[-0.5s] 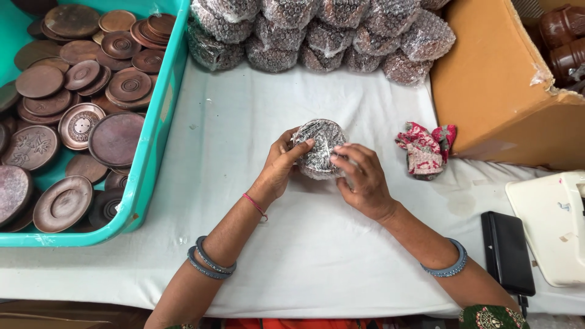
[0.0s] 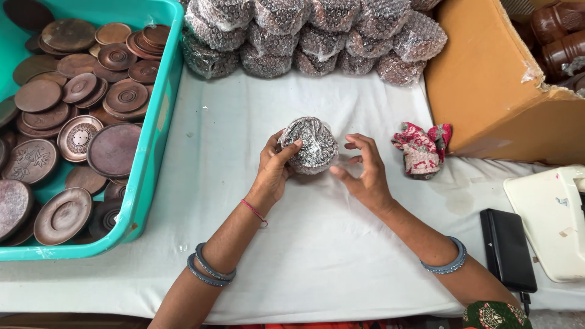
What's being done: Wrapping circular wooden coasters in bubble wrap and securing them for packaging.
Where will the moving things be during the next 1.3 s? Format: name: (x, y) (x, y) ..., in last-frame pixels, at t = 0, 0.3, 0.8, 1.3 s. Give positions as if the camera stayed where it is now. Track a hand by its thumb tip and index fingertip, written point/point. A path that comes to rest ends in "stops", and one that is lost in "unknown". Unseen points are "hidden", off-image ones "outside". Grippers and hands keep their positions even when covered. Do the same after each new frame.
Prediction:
bubble-wrapped wooden coaster set: (308, 145) (314, 147) (321, 148) (331, 147)
left hand: (299, 142)/(289, 131) (306, 144)/(294, 133) (295, 141)/(306, 138) (303, 143)/(310, 132)
right hand: (331, 168)/(347, 136) (319, 180)/(342, 135) (319, 183)/(349, 130) (325, 176)/(349, 131)

